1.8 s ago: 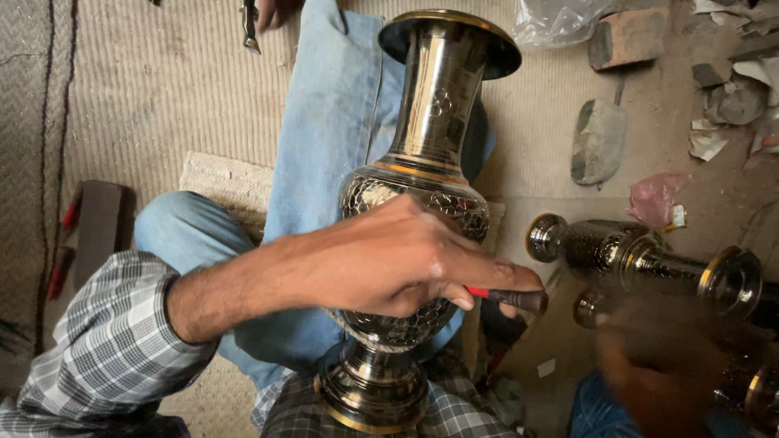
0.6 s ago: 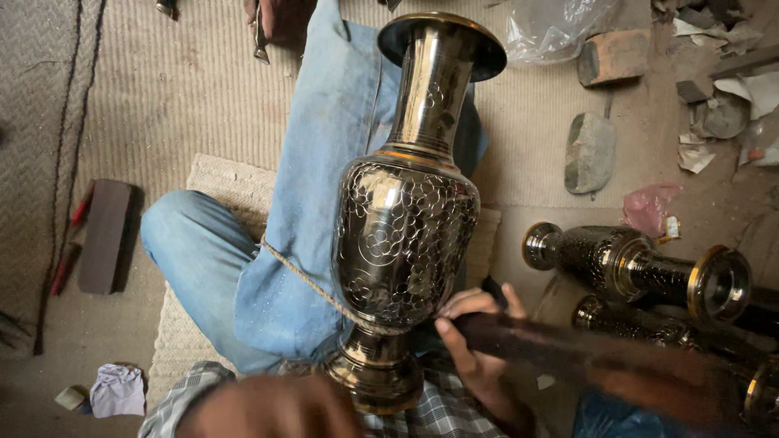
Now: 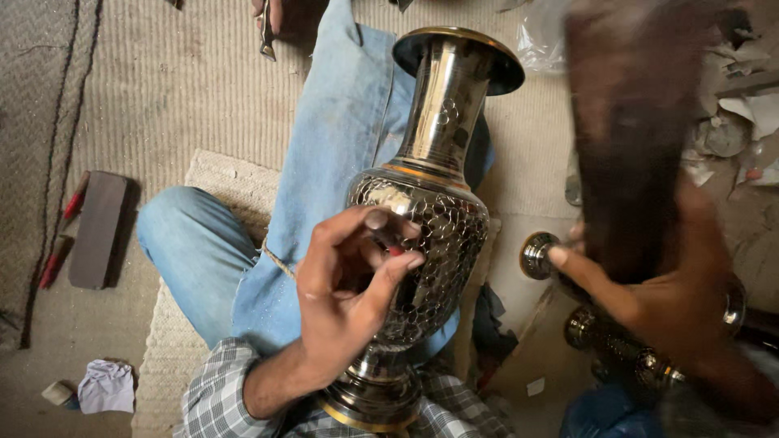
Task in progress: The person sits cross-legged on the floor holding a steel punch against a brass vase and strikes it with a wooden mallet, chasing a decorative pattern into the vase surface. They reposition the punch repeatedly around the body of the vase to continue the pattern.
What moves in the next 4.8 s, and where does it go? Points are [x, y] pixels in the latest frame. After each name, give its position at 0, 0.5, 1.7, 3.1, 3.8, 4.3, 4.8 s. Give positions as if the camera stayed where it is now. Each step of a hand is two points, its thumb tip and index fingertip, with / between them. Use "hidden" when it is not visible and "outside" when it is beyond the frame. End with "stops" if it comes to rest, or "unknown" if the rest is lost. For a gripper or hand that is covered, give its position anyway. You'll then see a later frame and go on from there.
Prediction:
steel punch with red band: [388, 238] [411, 252] [480, 276] [461, 242] [464, 251] [452, 241] [427, 247]
dark wooden mallet: [631, 140] [499, 208] [580, 276] [642, 219] [573, 226] [613, 172] [552, 214]
left hand: [410, 258]/[379, 216] [422, 261]/[404, 219] [454, 281]/[509, 253] [449, 271]/[481, 212] [453, 268]/[483, 217] [434, 262]/[457, 204] [431, 259]/[429, 202]
right hand: [564, 259]/[611, 184] [596, 256]/[572, 185] [597, 325]/[633, 277] [601, 286]/[639, 249] [617, 280]/[634, 221] [626, 275]/[626, 193] [616, 259]/[609, 147]

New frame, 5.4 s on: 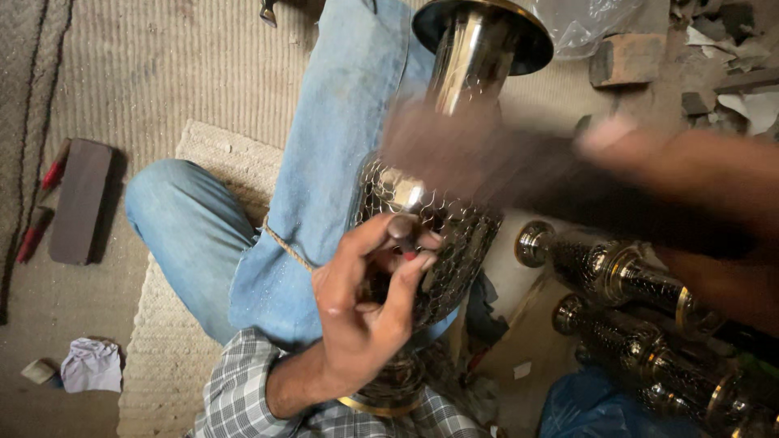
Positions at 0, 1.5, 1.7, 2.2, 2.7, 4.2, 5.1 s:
steel punch with red band: [405, 243] [405, 211] [463, 231] [492, 290] [483, 323] [493, 308] [411, 250]
dark wooden mallet: [548, 183] [723, 193] [598, 284] [622, 418] [566, 388] [599, 386] [514, 228]
left hand: [421, 251]/[397, 217] [420, 234]/[408, 190] [464, 253]/[496, 199] [463, 305]/[534, 285] [451, 315]/[529, 338] [445, 294]/[531, 308] [425, 252]/[404, 212]
right hand: [643, 239]/[582, 164] [619, 343]/[604, 280] [528, 347]/[539, 321] [570, 393]/[588, 381] [532, 362]/[544, 357] [520, 345]/[554, 343] [607, 274]/[613, 224]

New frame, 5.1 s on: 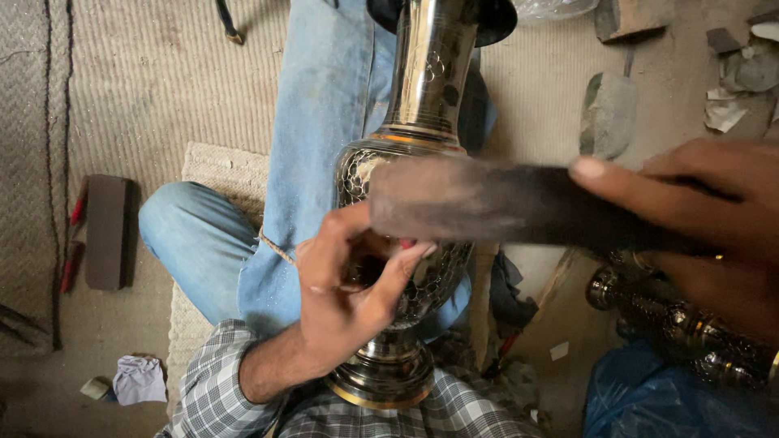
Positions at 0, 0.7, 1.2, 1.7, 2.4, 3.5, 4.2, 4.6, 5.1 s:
steel punch with red band: [407, 243] [479, 244] [501, 285] [493, 320] [408, 188] [436, 221] [478, 264] [481, 303] [469, 243]
dark wooden mallet: [523, 207] [637, 216] [632, 301] [599, 362] [618, 374] [777, 189] [595, 266] [591, 359] [638, 301]
left hand: [421, 243]/[393, 206] [449, 255]/[497, 222] [454, 275]/[525, 267] [453, 305]/[535, 326] [420, 218]/[428, 155] [444, 246]/[443, 178] [458, 273]/[514, 242] [439, 290]/[524, 298] [457, 264]/[508, 244]
right hand: [630, 243]/[630, 189] [623, 293]/[631, 236] [572, 317]/[603, 298] [551, 322]/[575, 330] [499, 328]/[527, 324] [672, 241]/[696, 203] [605, 312]/[625, 274] [575, 329]/[610, 322] [571, 302]/[596, 298]

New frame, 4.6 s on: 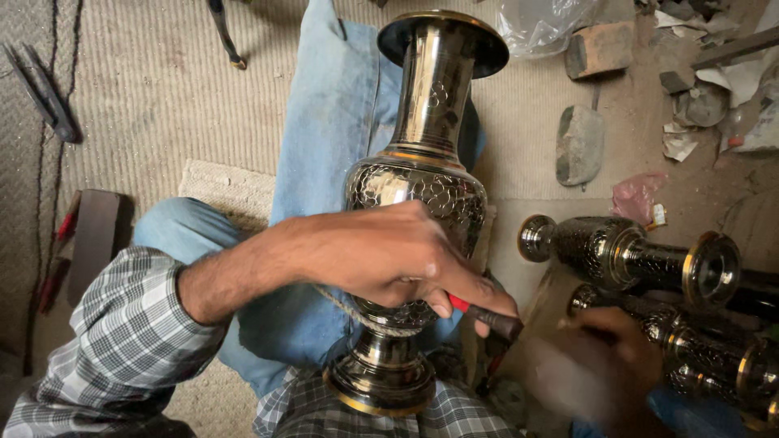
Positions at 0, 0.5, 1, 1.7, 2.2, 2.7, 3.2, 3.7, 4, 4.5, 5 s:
steel punch with red band: [478, 313] [466, 255] [445, 257] [393, 233] [373, 245] [435, 246] [416, 244] [383, 248] [390, 260] [404, 250] [459, 252]
dark wooden mallet: [578, 371] [618, 313] [546, 247] [480, 172] [453, 186] [536, 201] [557, 152] [471, 170] [474, 205] [498, 180] [565, 225]
left hand: [437, 302]/[519, 305] [454, 276]/[503, 255] [422, 271]/[464, 230] [402, 250]/[394, 206] [398, 255]/[361, 221] [433, 267]/[440, 211] [421, 259]/[423, 209] [406, 264]/[375, 234] [410, 266]/[371, 236] [420, 264]/[403, 232] [451, 276]/[470, 221]
right hand: [561, 343]/[594, 334] [557, 315]/[580, 311] [579, 288]/[596, 251] [567, 231]/[527, 139] [571, 211]/[462, 156] [602, 265]/[582, 178] [607, 260]/[588, 166] [569, 224]/[505, 129] [589, 236]/[492, 154] [610, 227]/[569, 139] [616, 290]/[598, 208]

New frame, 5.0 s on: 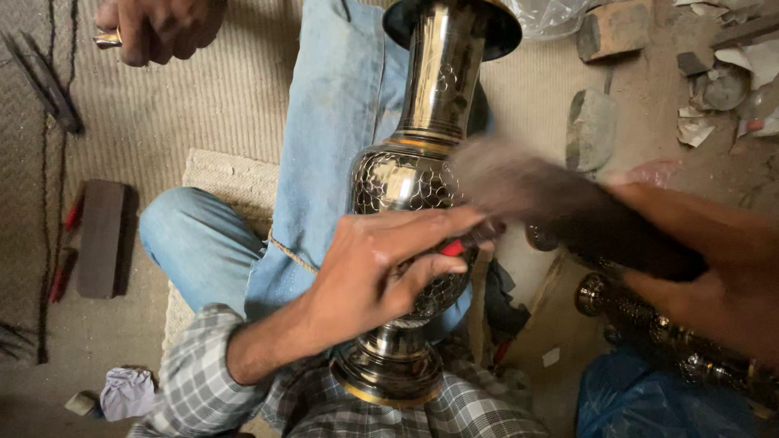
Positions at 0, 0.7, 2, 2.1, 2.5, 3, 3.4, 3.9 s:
steel punch with red band: [466, 242] [495, 291] [473, 246] [471, 259] [470, 284] [475, 262] [461, 243] [411, 219]
dark wooden mallet: [575, 213] [695, 341] [660, 204] [576, 249] [569, 299] [714, 278] [671, 187] [525, 165]
left hand: [458, 266]/[478, 210] [455, 287]/[525, 283] [452, 261]/[495, 228] [459, 271]/[504, 242] [450, 276]/[509, 264] [452, 269]/[505, 244] [444, 254]/[483, 219] [417, 241]/[413, 182]
right hand: [626, 279]/[610, 195] [584, 330]/[611, 312] [612, 287]/[646, 220] [604, 296]/[624, 253] [591, 333]/[630, 293] [625, 293]/[649, 274] [619, 277]/[632, 241] [632, 219]/[591, 142]

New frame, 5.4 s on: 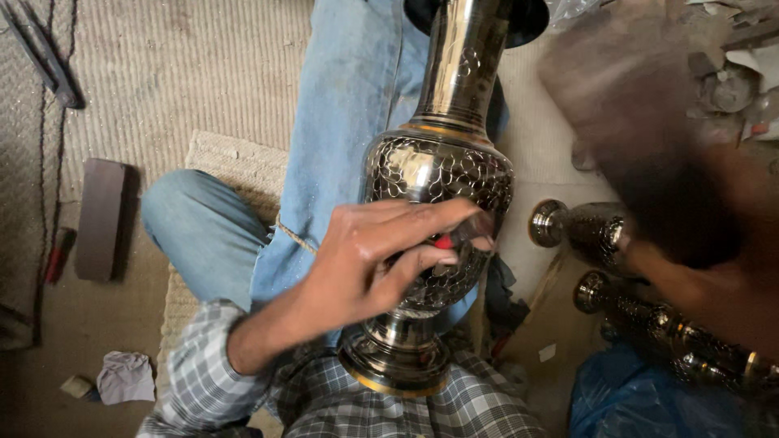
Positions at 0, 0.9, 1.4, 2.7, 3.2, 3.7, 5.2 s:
steel punch with red band: [454, 236] [397, 242] [423, 226] [492, 306] [441, 204] [399, 225] [361, 233]
dark wooden mallet: [639, 140] [501, 191] [667, 108] [577, 330] [686, 278] [581, 185] [510, 180]
left hand: [445, 252]/[469, 199] [419, 246]/[384, 215] [434, 242]/[422, 193] [456, 293]/[538, 302] [456, 230]/[462, 173] [426, 245]/[394, 197] [396, 247]/[343, 210]
right hand: [627, 255]/[619, 190] [643, 210]/[548, 144] [638, 219]/[614, 138] [591, 323]/[608, 322] [582, 290]/[619, 276] [594, 248]/[640, 179] [610, 236]/[566, 143]

